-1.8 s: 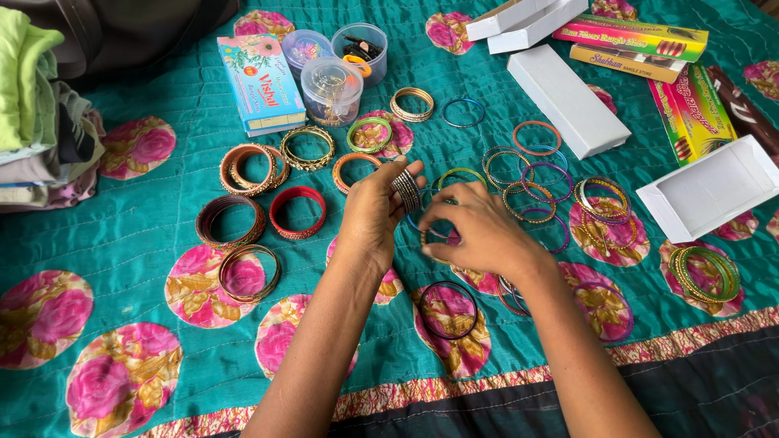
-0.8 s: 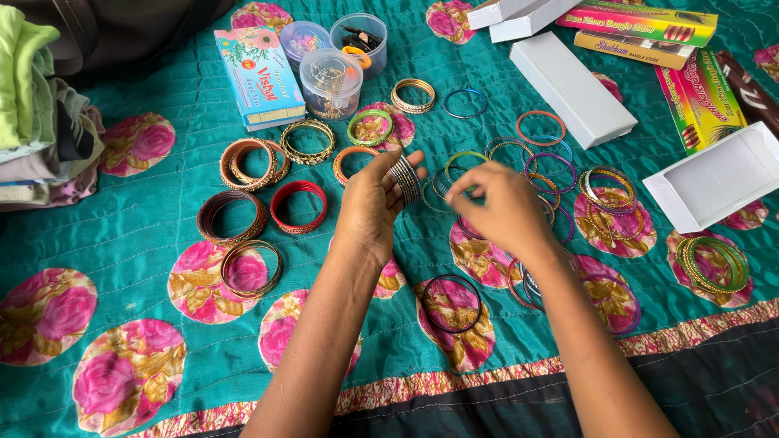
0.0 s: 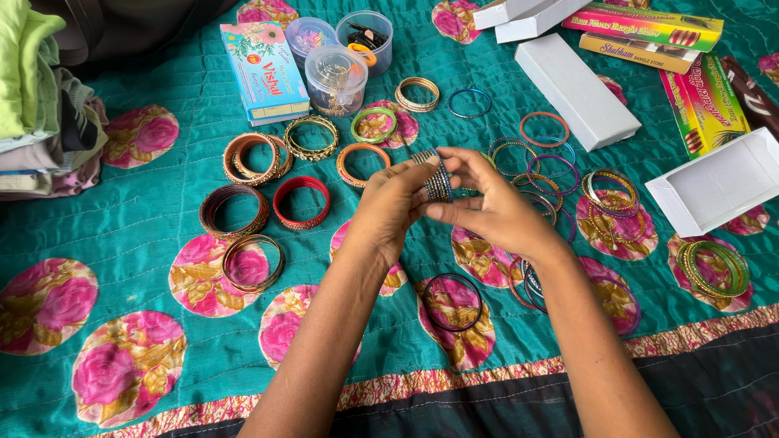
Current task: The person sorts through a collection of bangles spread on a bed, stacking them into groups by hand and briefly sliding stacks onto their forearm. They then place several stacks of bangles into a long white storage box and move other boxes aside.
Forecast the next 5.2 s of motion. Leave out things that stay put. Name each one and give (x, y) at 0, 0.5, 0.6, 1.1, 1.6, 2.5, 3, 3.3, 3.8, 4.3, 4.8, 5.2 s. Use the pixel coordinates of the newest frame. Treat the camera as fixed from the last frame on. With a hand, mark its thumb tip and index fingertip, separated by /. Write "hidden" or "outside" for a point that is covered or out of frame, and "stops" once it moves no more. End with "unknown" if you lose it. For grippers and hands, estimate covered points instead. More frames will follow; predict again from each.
blue studded bangle stack: (432, 176) (444, 179) (436, 177) (409, 170) (424, 174) (397, 179) (399, 175) (410, 169) (441, 183) (438, 187) (446, 189) (443, 196)
thin plain blue bangle: (446, 176) (459, 179) (464, 174) (426, 246) stops
shiny blue bangle: (470, 102) (470, 102) (470, 102) (470, 102) (467, 102) (435, 163) (414, 173) hidden hidden hidden hidden hidden
left hand: (433, 158)/(439, 169) (454, 175)/(463, 173) (444, 170)/(454, 166) (401, 144)/(416, 144) (411, 148)/(431, 151) (385, 150)/(395, 150) (382, 145)/(396, 141) (409, 145)/(422, 145) (447, 179)/(452, 182) (451, 182)/(458, 179) (458, 186)/(434, 183) (463, 200)/(449, 197)
right hand: (433, 216)/(439, 153) (445, 223)/(445, 148) (445, 217)/(453, 143) (472, 205)/(475, 190) (466, 136)/(461, 118) (455, 197)/(440, 192) (435, 191)/(423, 181) (441, 185)/(454, 141) (427, 229)/(433, 148) (420, 227)/(424, 149) (424, 224)/(434, 148) (423, 234)/(427, 156)

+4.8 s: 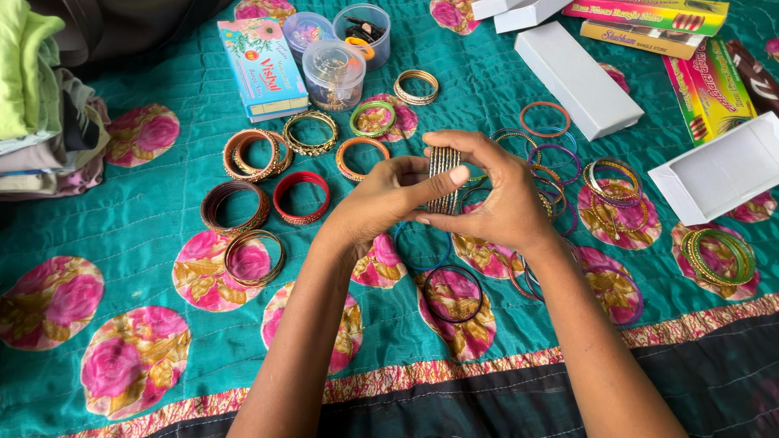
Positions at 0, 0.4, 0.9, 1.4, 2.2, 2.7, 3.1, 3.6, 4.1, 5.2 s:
blue studded bangle stack: (444, 180) (441, 187) (477, 155) (424, 122) stops
light green bangle: (470, 161) (470, 161) (470, 161) (470, 161) (470, 161) (484, 171) (451, 168) (463, 154) (507, 152) (372, 118)
left hand: (456, 177)/(433, 175) (461, 191)/(448, 189) (477, 209)/(440, 182) (467, 215)/(447, 198) (419, 223)/(421, 200) (443, 199)/(428, 187) (447, 159)/(459, 166) (432, 162)/(448, 165) (444, 227)/(431, 204) (452, 220)/(431, 201)
right hand: (423, 216)/(431, 139) (422, 226)/(424, 147) (457, 192)/(471, 119) (430, 158)/(413, 104) (502, 187)/(489, 168) (496, 189)/(493, 182) (472, 193)/(466, 189) (493, 176)/(498, 163) (535, 164)/(538, 146) (391, 99)/(398, 88)

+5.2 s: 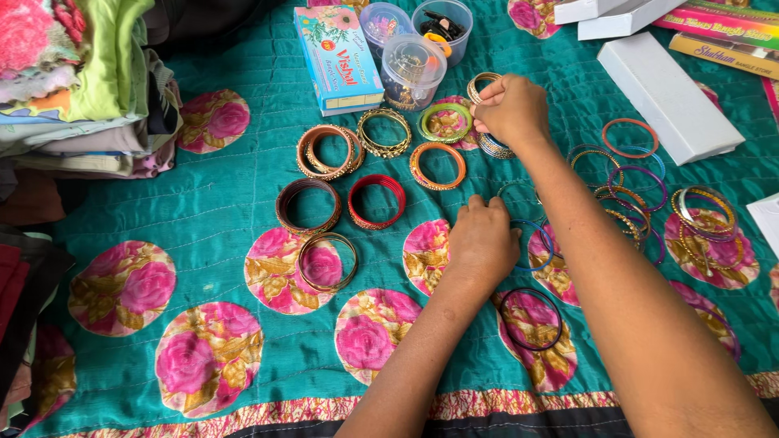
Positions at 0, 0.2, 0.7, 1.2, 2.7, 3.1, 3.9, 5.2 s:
thin plain blue bangle: (528, 245) (528, 245) (518, 211) hidden (491, 217) stops
dark maroon bangle bunch: hidden hidden hidden hidden (524, 224) (532, 233) (500, 217) (503, 230)
left hand: (518, 235)/(496, 213) (514, 233)/(496, 214) (505, 190)/(493, 204) (504, 197)/(484, 175) (538, 236)/(544, 234) (547, 243)/(554, 245) (519, 221)/(523, 211) (512, 223)/(528, 218)
right hand: (468, 103)/(476, 92) (493, 101)/(500, 85) (616, 211)/(623, 201) (592, 227)/(596, 218) (590, 306)/(612, 308) (590, 303)/(603, 301) (541, 302)/(546, 287) (545, 277)/(555, 240)

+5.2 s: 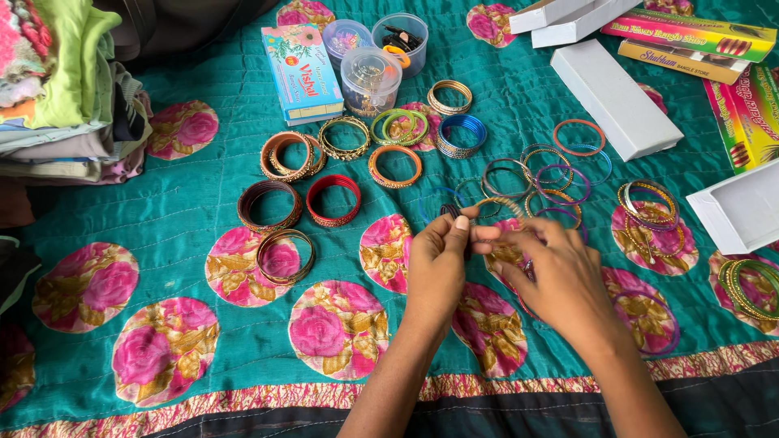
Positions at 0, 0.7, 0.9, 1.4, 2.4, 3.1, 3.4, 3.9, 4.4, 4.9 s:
dark maroon bangle bunch: (454, 224) (460, 224) (498, 237) (517, 241) (359, 246) (356, 255) stops
gold beaded bangle bunch: hidden (527, 249) (527, 249) (527, 249) (527, 249) (527, 249) (523, 247) (492, 245) (478, 227) (468, 233)
left hand: (462, 217)/(480, 213) (468, 216)/(488, 211) (501, 233)/(524, 236) (513, 244)/(487, 217) (531, 261)/(553, 268) (469, 236)/(483, 232) (466, 236)/(478, 233) (483, 241)/(488, 230) (490, 238)/(494, 222) (482, 229)/(493, 227)
right hand: (500, 270)/(509, 234) (569, 232)/(578, 209) (504, 290)/(507, 206) (501, 280)/(520, 205) (358, 285)/(358, 218) (529, 220)/(533, 211) (526, 281)/(530, 261) (506, 283)/(507, 268) (599, 226)/(602, 206) (509, 255)/(504, 248)

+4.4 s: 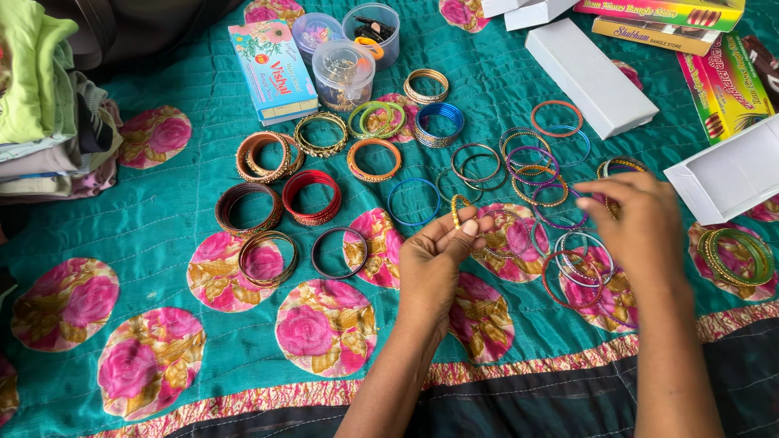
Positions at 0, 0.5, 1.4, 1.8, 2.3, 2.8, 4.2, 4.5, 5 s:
gold beaded bangle bunch: (460, 215) (451, 221) (456, 238) (456, 238) (451, 232) (454, 221) (444, 234) stops
smooth silver bangle: (625, 180) (625, 180) (579, 197) (578, 195) hidden hidden (523, 178) (663, 159) (626, 194)
left hand: (473, 225)/(476, 209) (463, 217)/(476, 214) (471, 222)/(474, 210) (470, 221)/(474, 211) (448, 213)/(462, 206) (454, 209)/(462, 189) (441, 210)/(467, 204) stops
right hand: (581, 205)/(583, 186) (493, 241)/(488, 234) (578, 205)/(584, 198) (557, 222)/(563, 211) (492, 254)/(487, 240) (530, 231)/(534, 214) (558, 192)/(554, 182) (649, 190)/(661, 189) (549, 222)/(548, 214)

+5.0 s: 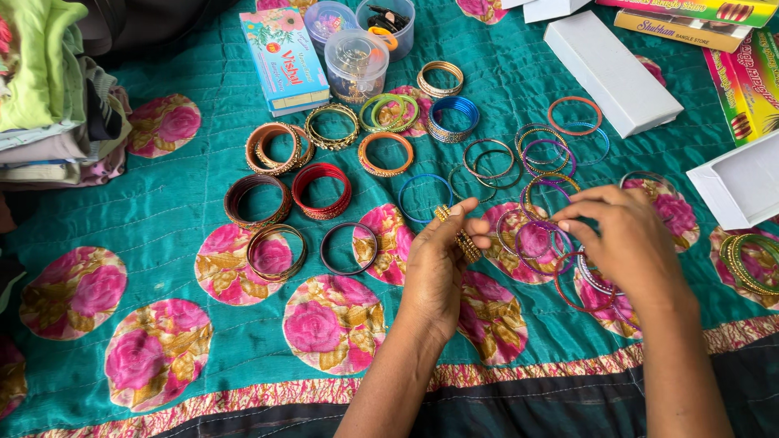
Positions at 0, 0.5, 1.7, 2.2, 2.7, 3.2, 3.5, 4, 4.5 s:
white beaded bangle pair: (606, 264) (606, 264) (593, 223) (601, 225) stops
thin purple bangle: (549, 159) (549, 159) (549, 159) (549, 159) (549, 159) (537, 176) (523, 200) (606, 180) (593, 171)
thin violet bangle: (523, 232) (523, 232) (523, 232) (512, 235) (552, 239) stops
left hand: (455, 207)/(476, 200) (444, 204)/(467, 199) (448, 207)/(466, 196) (448, 208)/(462, 194) (445, 210)/(463, 195) (448, 209)/(464, 195) (464, 214)/(474, 199) stops
right hand: (564, 222)/(563, 214) (502, 237)/(498, 229) (607, 208)/(618, 200) (503, 260)/(505, 230) (567, 190)/(578, 189) (543, 207)/(548, 191) (558, 205)/(549, 196) (598, 187)/(614, 179) (531, 212)/(535, 198)

